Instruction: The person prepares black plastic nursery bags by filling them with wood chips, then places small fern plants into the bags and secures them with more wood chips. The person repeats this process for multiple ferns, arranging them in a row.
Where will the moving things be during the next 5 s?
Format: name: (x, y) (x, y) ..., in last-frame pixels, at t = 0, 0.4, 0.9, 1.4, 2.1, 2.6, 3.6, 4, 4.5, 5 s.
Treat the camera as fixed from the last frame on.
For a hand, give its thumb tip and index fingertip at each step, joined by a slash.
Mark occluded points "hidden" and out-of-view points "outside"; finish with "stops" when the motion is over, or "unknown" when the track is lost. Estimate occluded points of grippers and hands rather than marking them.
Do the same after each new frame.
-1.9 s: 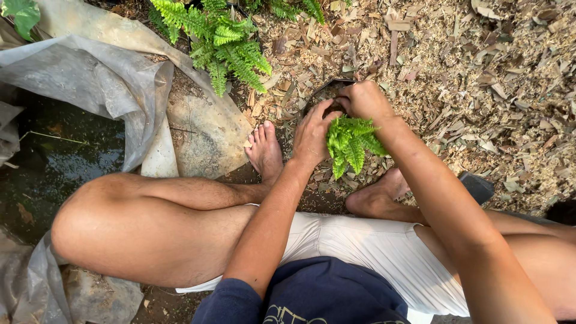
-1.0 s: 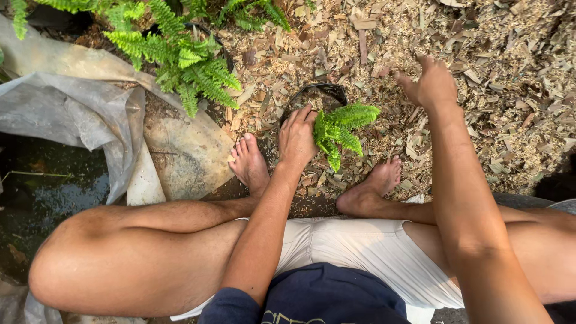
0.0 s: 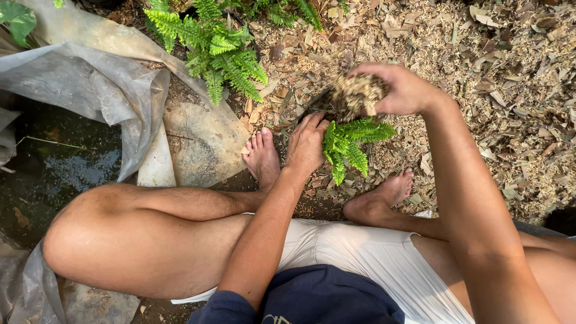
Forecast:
small green fern: (351, 144) (351, 149) (355, 146) (336, 111) (346, 91) (337, 96) (339, 96) (334, 107) (342, 93) (345, 82)
black plastic nursery bag: (328, 112) (328, 112) (331, 110) (341, 127) (334, 129) (348, 118) (347, 125) stops
left hand: (313, 147)/(326, 123) (317, 149)/(331, 127) (326, 141)/(336, 125) (341, 125)/(338, 112) (353, 116)/(351, 98) (354, 115)/(352, 101) (348, 116)/(347, 107) (340, 122)/(342, 115) (347, 117)/(348, 105) (355, 107)/(347, 91)
right hand: (365, 115)/(348, 78) (361, 113)/(336, 93) (349, 116)/(342, 104) (364, 117)/(363, 112) (387, 105)/(374, 105) (336, 141)/(341, 138) (404, 97)/(419, 88) (397, 27)/outside (405, 94)/(439, 66) (405, 126)/(424, 108)

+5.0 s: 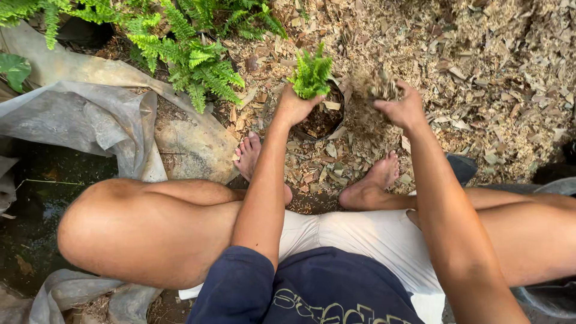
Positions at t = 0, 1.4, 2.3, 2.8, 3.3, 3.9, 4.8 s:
small green fern: (311, 76) (327, 88) (319, 100) (320, 94) (330, 102) (327, 101) (342, 132)
left hand: (324, 96)/(316, 84) (323, 109)/(320, 95) (322, 116)/(325, 104) (315, 117)/(310, 104) (324, 116)/(320, 94) (318, 120)/(313, 94) (327, 132)/(331, 117)
right hand: (372, 105)/(386, 88) (333, 160)/(318, 134) (338, 112)/(344, 124) (340, 148)/(353, 112) (347, 126)/(355, 94) (396, 77)/(400, 62) (353, 83)/(355, 53)

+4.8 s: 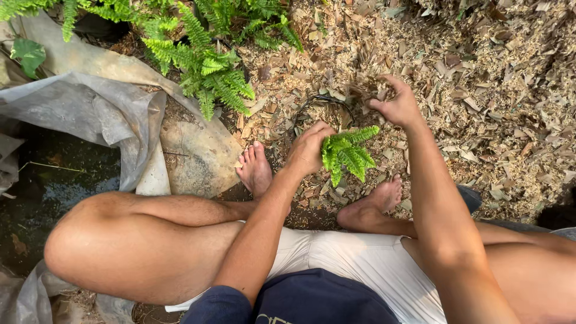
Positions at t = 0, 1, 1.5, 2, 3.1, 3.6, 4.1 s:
small green fern: (347, 153) (354, 155) (354, 154) (352, 151) (349, 126) (342, 110) (332, 121)
black plastic nursery bag: (322, 119) (322, 119) (322, 119) (322, 119) (323, 117) (334, 126) (330, 138)
left hand: (332, 150)/(337, 136) (322, 155)/(336, 135) (324, 155)/(337, 135) (335, 152)/(340, 135) (340, 138)/(334, 117) (335, 127)/(333, 117) (312, 142)/(305, 100)
right hand: (363, 104)/(368, 75) (352, 114)/(347, 97) (362, 105)/(367, 100) (345, 117)/(338, 106) (350, 108)/(343, 100) (350, 130)/(354, 132) (357, 128)/(364, 130)

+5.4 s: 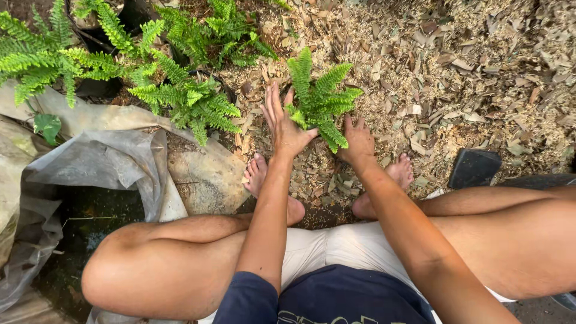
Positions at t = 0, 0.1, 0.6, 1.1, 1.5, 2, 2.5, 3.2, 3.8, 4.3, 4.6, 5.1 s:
small green fern: (317, 102) (318, 96) (317, 82) (303, 75) (305, 90) (308, 106) (307, 101) (314, 99) (318, 107) (319, 102) (329, 98) (315, 104)
black plastic nursery bag: (315, 121) (315, 121) (315, 121) (315, 121) (300, 121) (302, 125) (309, 122) (303, 117) (310, 120) stops
left hand: (319, 129)/(291, 85) (317, 127)/(290, 85) (325, 109)/(288, 69) (313, 91)/(280, 71) (301, 121)/(275, 100) (294, 127)/(292, 138) (303, 137)/(301, 138) (284, 127)/(274, 128) (287, 125)/(276, 123) (318, 129)/(288, 82) (325, 121)/(295, 72) (319, 117)/(314, 95)
right hand: (336, 152)/(347, 114) (333, 147)/(346, 120) (336, 143)/(347, 117) (316, 131)/(339, 96) (314, 133)/(316, 119) (310, 160)/(303, 136) (335, 138)/(325, 113) (331, 116)/(335, 115) (339, 118)/(329, 108) (324, 156)/(339, 117) (321, 154)/(332, 120) (348, 147)/(338, 126)

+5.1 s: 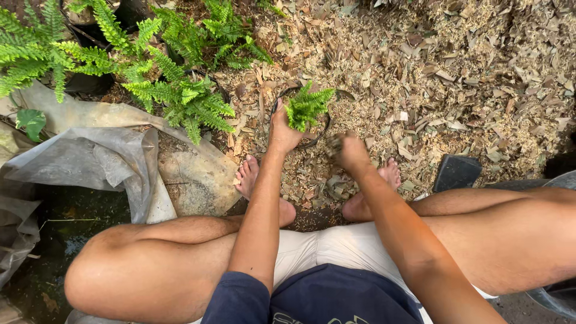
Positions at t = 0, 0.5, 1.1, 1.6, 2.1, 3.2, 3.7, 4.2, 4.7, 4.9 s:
small green fern: (307, 107) (315, 133) (314, 126) (313, 123) (305, 103) (298, 96) (292, 103) (294, 107) (293, 102) (310, 94)
black plastic nursery bag: (304, 121) (304, 121) (304, 121) (291, 114) (305, 122) (302, 125) (304, 126) (297, 125) stops
left hand: (311, 119)/(306, 98) (301, 137)/(305, 120) (307, 138)/(298, 113) (297, 143)/(295, 109) (308, 118)/(301, 109) (308, 109)/(301, 104) (308, 117)/(293, 103) (278, 125)/(278, 122) (310, 138)/(266, 85) (314, 134)/(295, 77)
right hand: (338, 150)/(329, 130) (314, 107)/(316, 77) (323, 116)/(313, 96) (297, 95)/(291, 84) (320, 111)/(325, 114) (322, 155)/(314, 130) (321, 143)/(324, 124) (319, 124)/(329, 102) (314, 141)/(332, 107) (299, 165)/(314, 134)

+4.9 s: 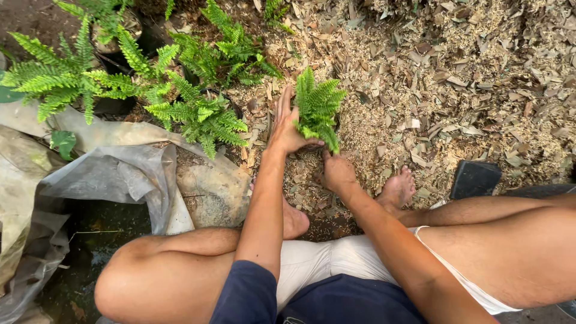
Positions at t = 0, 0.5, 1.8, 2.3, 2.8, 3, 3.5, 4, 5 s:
small green fern: (318, 106) (315, 92) (307, 106) (309, 109) (309, 105) (309, 105) (311, 108) (315, 105) (321, 114)
left hand: (323, 145)/(303, 91) (319, 120)/(306, 117) (302, 134)/(297, 146) (299, 148)/(295, 137) (289, 132)/(280, 120) (288, 126)/(288, 104) (290, 133)/(291, 116) (284, 130)/(284, 124) (305, 150)/(286, 110)
right hand: (309, 175)/(324, 144) (332, 164)/(331, 143) (314, 164)/(307, 146) (332, 156)/(322, 134) (338, 131)/(331, 108) (331, 117)/(327, 110) (334, 120)/(337, 119) (335, 119)/(336, 117) (331, 128)/(333, 99)

